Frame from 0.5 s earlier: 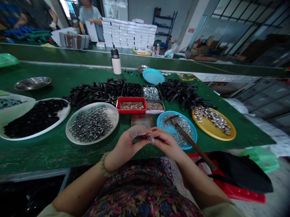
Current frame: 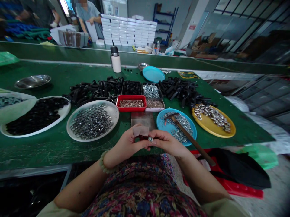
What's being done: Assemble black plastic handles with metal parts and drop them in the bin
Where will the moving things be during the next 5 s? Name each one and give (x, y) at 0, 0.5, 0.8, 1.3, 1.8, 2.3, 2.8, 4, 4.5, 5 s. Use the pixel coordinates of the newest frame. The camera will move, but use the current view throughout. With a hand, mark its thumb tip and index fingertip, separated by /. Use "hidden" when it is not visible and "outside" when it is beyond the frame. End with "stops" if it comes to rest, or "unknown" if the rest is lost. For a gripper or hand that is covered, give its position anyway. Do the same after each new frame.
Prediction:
metal bolt with black knob: (150, 139) (150, 141) (153, 145) (145, 148) (147, 156) (140, 157) (133, 139) (141, 133) (147, 127) (146, 127)
left hand: (152, 142)/(151, 140) (151, 142)/(148, 139) (150, 145)/(146, 144) (144, 149)/(144, 148) (141, 156)/(142, 158) (137, 157)/(138, 157) (132, 137)/(131, 148) (138, 128)/(138, 128) (140, 123)/(143, 119) (135, 114)/(141, 114)
right hand: (152, 142)/(149, 143) (150, 147)/(150, 151) (148, 151)/(150, 152) (147, 148)/(149, 157) (143, 159)/(146, 163) (137, 159)/(140, 156) (134, 138)/(136, 137) (145, 136)/(142, 134) (150, 129)/(149, 127) (148, 128)/(147, 128)

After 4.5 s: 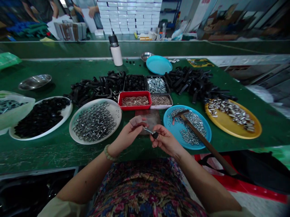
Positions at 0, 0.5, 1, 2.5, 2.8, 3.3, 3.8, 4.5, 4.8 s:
metal bolt with black knob: (152, 133) (151, 130) (147, 126) (153, 134) (154, 140) (156, 134) (153, 133) hidden hidden
black plastic handle with socket: hidden hidden hidden (141, 129) (141, 134) (145, 130) (143, 129) (145, 122) (150, 126)
left hand: (143, 128)/(147, 123) (136, 120)/(144, 118) (102, 93)/(100, 89) (147, 126)/(144, 120) (151, 135)/(150, 128) (154, 138)/(149, 122) (152, 134)/(147, 120) (147, 127)/(150, 112) (149, 129)/(154, 124)
right hand: (156, 135)/(154, 131) (153, 132)/(153, 131) (149, 127)/(149, 127) (156, 137)/(153, 134) (157, 143)/(152, 141) (158, 135)/(154, 131) (155, 135)/(153, 129) (147, 104)/(148, 105) (144, 101)/(144, 102)

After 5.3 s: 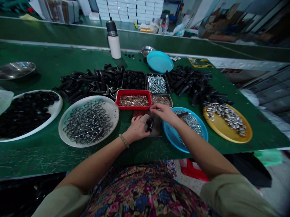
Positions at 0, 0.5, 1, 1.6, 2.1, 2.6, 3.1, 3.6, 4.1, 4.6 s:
metal bolt with black knob: hidden hidden (151, 128) (152, 119) (153, 110) (152, 113) (150, 115) (148, 118) stops
black plastic handle with socket: (149, 124) (149, 126) (149, 124) (150, 127) (149, 115) (147, 116) (143, 116) (142, 120) stops
wooden-handled hammer: (184, 115) (184, 115) (194, 135) (194, 133) (211, 138) stops
shiny metal spring: hidden hidden hidden hidden hidden (208, 110) (161, 116) (154, 114) (154, 115) (154, 116)
left hand: (149, 132)/(150, 118) (150, 131)/(149, 118) (149, 130)/(149, 117) (149, 129)/(154, 121) (153, 112)/(148, 106) (154, 116)/(146, 108) (151, 117)/(143, 107) (148, 119)/(141, 108) stops
right hand: (151, 109)/(149, 109) (152, 120)/(152, 121) (183, 126)/(183, 120) (181, 124)/(181, 118) (215, 120)/(212, 117) (208, 108)/(206, 108) (161, 116)/(160, 115) (157, 114)/(157, 113) (156, 116)/(155, 113) (155, 117)/(155, 115)

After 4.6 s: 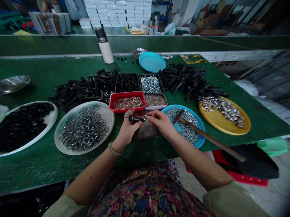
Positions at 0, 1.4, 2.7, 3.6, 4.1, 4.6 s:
metal bolt with black knob: (141, 119) hidden hidden hidden (142, 132) (142, 132)
black plastic handle with socket: (135, 122) (140, 123) (135, 142) (139, 143) (140, 126) (135, 128)
curved black plastic handle: hidden (191, 93) (164, 143) (154, 143) (145, 119) (138, 119)
shiny metal spring: (146, 117) (137, 111) (143, 121) (143, 122) (147, 124) (146, 124)
left hand: (142, 121)/(134, 112) (142, 114)/(141, 113) (144, 127)/(145, 126) (144, 125)/(145, 124) (136, 119)/(139, 117) (130, 101)/(134, 100)
right hand: (147, 118)/(148, 116) (194, 86)/(190, 86) (147, 117)/(151, 128) (149, 115)/(147, 125) (136, 101)/(137, 102) (150, 112)/(145, 110)

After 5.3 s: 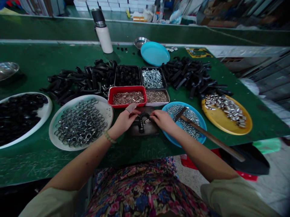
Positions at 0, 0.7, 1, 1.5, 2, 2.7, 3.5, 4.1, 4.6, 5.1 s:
metal bolt with black knob: (141, 130) (143, 129) (144, 129) (143, 127) (147, 126) hidden hidden hidden hidden hidden
curved black plastic handle: (142, 115) (145, 114) (144, 114) (139, 113) (143, 114) (149, 128) (150, 129) (149, 130) (149, 128) (150, 128)
wooden-handled hammer: (205, 134) (205, 133) (186, 121) (162, 123) (215, 135) (208, 132) stops
shiny metal spring: (147, 121) (148, 120) (148, 120) (148, 119) (149, 117) (143, 115) stops
left hand: (137, 115)/(139, 106) (141, 117)/(146, 111) (140, 124)/(142, 118) (137, 125)/(138, 111) (140, 124)/(145, 118) (140, 131)/(142, 123) stops
right hand: (150, 117)/(150, 118) (180, 118)/(181, 112) (178, 121)/(175, 116) (151, 119)/(149, 116) (187, 119)/(186, 113) (153, 113)/(153, 114) (149, 113)/(150, 113) (142, 107)/(145, 109) (151, 108)/(153, 111) (150, 114)/(151, 114)

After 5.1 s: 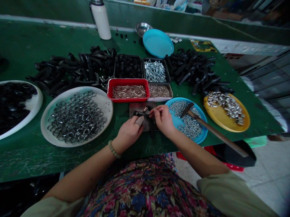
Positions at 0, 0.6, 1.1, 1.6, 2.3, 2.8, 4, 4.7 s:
black plastic handle with socket: (138, 115) (139, 121) (140, 123) (140, 123) (142, 118) (143, 116) (144, 117) (142, 115)
wooden-handled hammer: (211, 129) (211, 129) (211, 129) (211, 129) (211, 129) (211, 129) (212, 129) (170, 118)
left hand: (142, 126)/(143, 118) (141, 124)/(142, 116) (159, 86)/(157, 90) (152, 99)/(152, 99) (146, 117)/(145, 115) (146, 120)/(147, 117) (144, 123)/(146, 117) (144, 124)/(146, 117)
right hand: (154, 110)/(156, 110) (177, 106)/(176, 106) (162, 90)/(161, 91) (167, 91)/(163, 89) (161, 90)/(159, 91) (151, 105)/(149, 105) (197, 121)/(197, 115) (164, 114)/(159, 105)

